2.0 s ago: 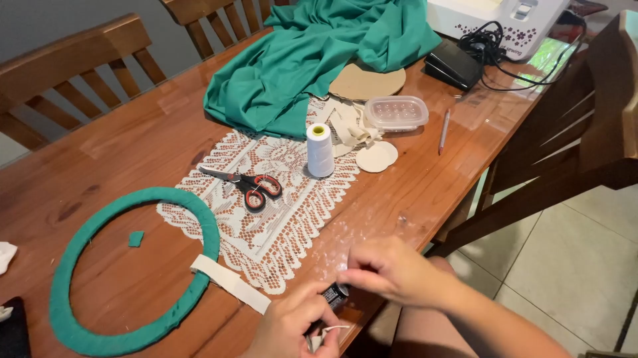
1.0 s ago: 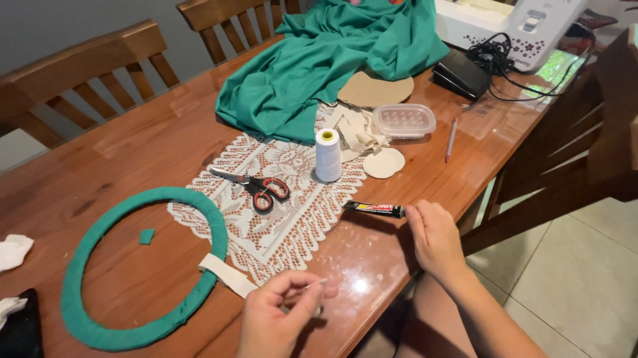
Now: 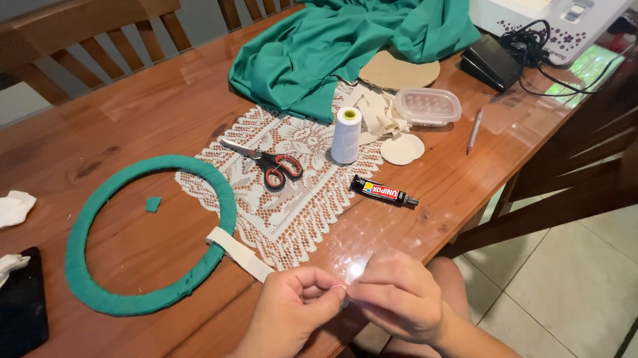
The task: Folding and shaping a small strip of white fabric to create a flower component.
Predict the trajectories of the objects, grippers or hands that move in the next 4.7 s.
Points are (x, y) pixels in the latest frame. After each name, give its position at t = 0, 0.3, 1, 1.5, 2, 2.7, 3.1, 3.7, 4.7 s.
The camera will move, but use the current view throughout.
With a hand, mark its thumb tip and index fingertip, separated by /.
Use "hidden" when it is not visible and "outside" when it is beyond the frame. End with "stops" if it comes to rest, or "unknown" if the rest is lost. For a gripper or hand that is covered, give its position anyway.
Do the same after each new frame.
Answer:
long white fabric strip: (246, 259) (246, 259) (248, 260) (246, 261) (248, 260) (250, 281) (254, 269) (261, 268) (268, 267)
left hand: (345, 292)/(345, 292) (343, 291)/(350, 291) (345, 298)/(348, 290) (343, 293)/(342, 290) (345, 296)/(344, 287) (340, 298)/(351, 271) (357, 293)/(359, 278) (361, 297)/(361, 293) (353, 302)/(362, 298)
right hand: (361, 302)/(352, 289) (352, 305)/(348, 290) (360, 301)/(350, 291) (349, 295)/(352, 286) (351, 308)/(349, 289) (358, 281)/(365, 283) (360, 287)/(363, 292) (368, 292)/(369, 293) (362, 290)/(371, 295)

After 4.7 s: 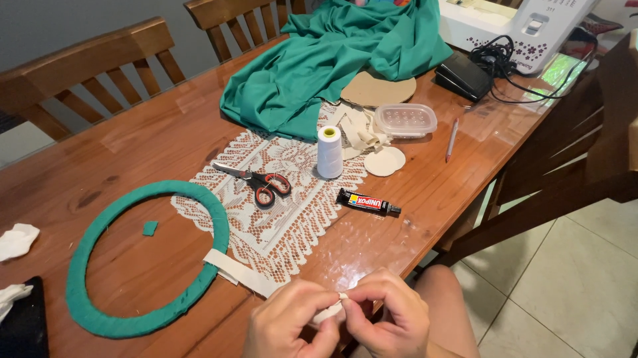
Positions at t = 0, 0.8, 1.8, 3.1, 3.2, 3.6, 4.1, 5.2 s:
long white fabric strip: (251, 279) (236, 325) (251, 310) (254, 307) (255, 306) (253, 311) (250, 315) (317, 332)
left hand: (333, 308)/(340, 303) (322, 319)/(329, 304) (344, 322)/(346, 319) (339, 328)/(352, 315) (335, 331)/(349, 307) (348, 326)/(348, 324) (352, 326)/(356, 332) (307, 348)/(324, 324)
right hand: (341, 296)/(349, 301) (344, 304)/(350, 305) (348, 325)/(352, 317) (359, 314)/(366, 314) (359, 314)/(364, 313) (352, 316)/(358, 314) (352, 332)/(355, 331) (397, 295)/(403, 297)

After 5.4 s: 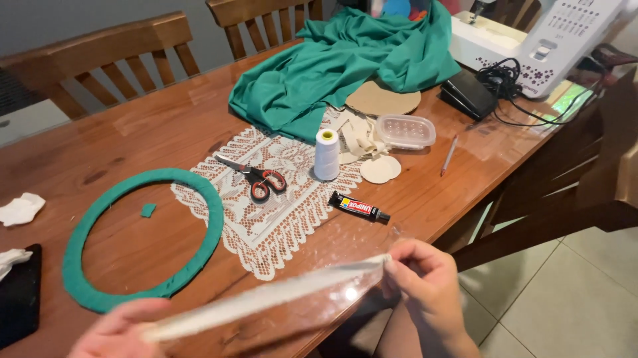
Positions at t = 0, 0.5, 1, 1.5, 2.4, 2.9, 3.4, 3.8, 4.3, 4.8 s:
long white fabric strip: (264, 296) (243, 272) (241, 290) (248, 292) (245, 294) (247, 298) stops
left hand: (137, 337)/(168, 307) (305, 303)/(317, 286) (309, 310)/(311, 304) (315, 310)/(319, 303) (311, 316)/(312, 322) (320, 331)/(319, 329) (318, 324)/(312, 326) (321, 336)/(322, 331) (315, 321)/(317, 319) (307, 317)/(311, 312)
right hand: (384, 262)/(388, 268) (326, 292)/(337, 298) (329, 304)/(337, 309) (324, 305)/(327, 307) (313, 329)/(313, 306) (310, 334)/(308, 315) (313, 330)/(308, 310) (314, 342)/(313, 320) (318, 322)/(315, 308) (331, 308)/(335, 305)

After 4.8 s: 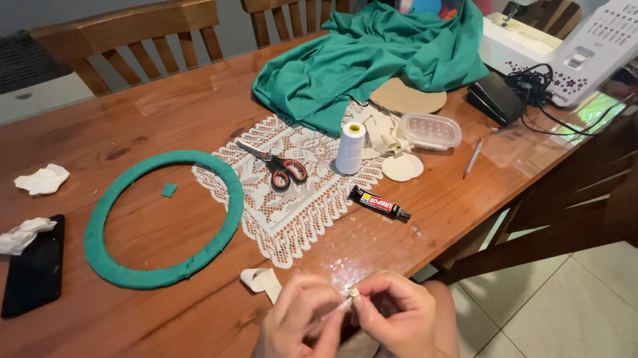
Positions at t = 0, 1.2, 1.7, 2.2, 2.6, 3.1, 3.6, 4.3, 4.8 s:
long white fabric strip: (269, 283) (327, 320) (330, 324) (327, 330) (318, 326) (311, 325) (316, 326) (312, 334) (291, 299)
left hand: (333, 305)/(338, 299) (339, 308)/(344, 302) (346, 308)/(347, 303) (339, 309)/(346, 311) (341, 312)/(341, 312) (338, 319)/(336, 315) (323, 329)/(338, 310) (336, 313)/(335, 320) (338, 318)/(337, 318)
right hand: (355, 298)/(359, 295) (346, 304)/(351, 299) (348, 310)/(354, 306) (350, 326)/(350, 315) (345, 314)/(338, 309) (340, 328)/(338, 310) (343, 325)/(346, 307) (348, 332)/(344, 311) (348, 334)/(340, 314)

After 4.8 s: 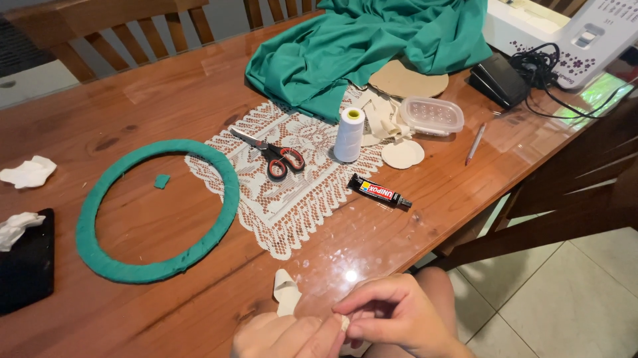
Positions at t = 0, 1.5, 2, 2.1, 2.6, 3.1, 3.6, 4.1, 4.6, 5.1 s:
long white fabric strip: (288, 297) (310, 321) (343, 323) (343, 323) (308, 322) (308, 348) (328, 337) (336, 308) (298, 327) (340, 319)
left hand: (337, 318)/(335, 317) (337, 315)/(331, 321) (341, 321)/(346, 311) (339, 321)/(341, 316) (334, 318)/(327, 318) (333, 320)/(324, 314) (336, 310)/(334, 304) (337, 305)/(336, 303) (338, 314)/(348, 310) (332, 313)/(333, 313)
right hand: (348, 331)/(339, 311) (343, 325)/(345, 311) (347, 328)/(345, 315) (344, 328)/(343, 316) (348, 333)/(328, 316) (338, 327)/(335, 313) (342, 317)/(343, 307) (347, 312)/(339, 298) (344, 325)/(339, 302) (340, 324)/(340, 309)

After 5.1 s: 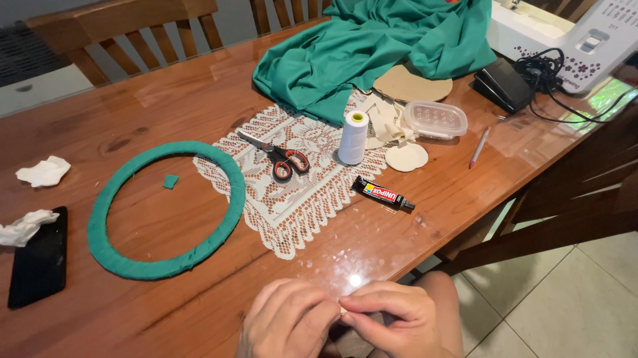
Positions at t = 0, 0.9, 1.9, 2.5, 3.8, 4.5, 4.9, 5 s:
long white fabric strip: (343, 313) (330, 315) (329, 330) (344, 302) (336, 282) (335, 293) (336, 325) (335, 327)
left hand: (335, 306)/(336, 306) (336, 321)/(331, 326) (332, 314)/(325, 324) (344, 301)/(344, 299) (344, 299)/(345, 298) (342, 304)/(340, 309) (340, 308)/(341, 315) (340, 308)/(341, 318)
right hand: (343, 319)/(343, 305) (343, 328)/(343, 315) (339, 326)/(340, 315) (349, 316)/(352, 300) (348, 313)/(348, 303) (355, 311)/(358, 302) (352, 315)/(354, 305) (350, 316)/(352, 306)

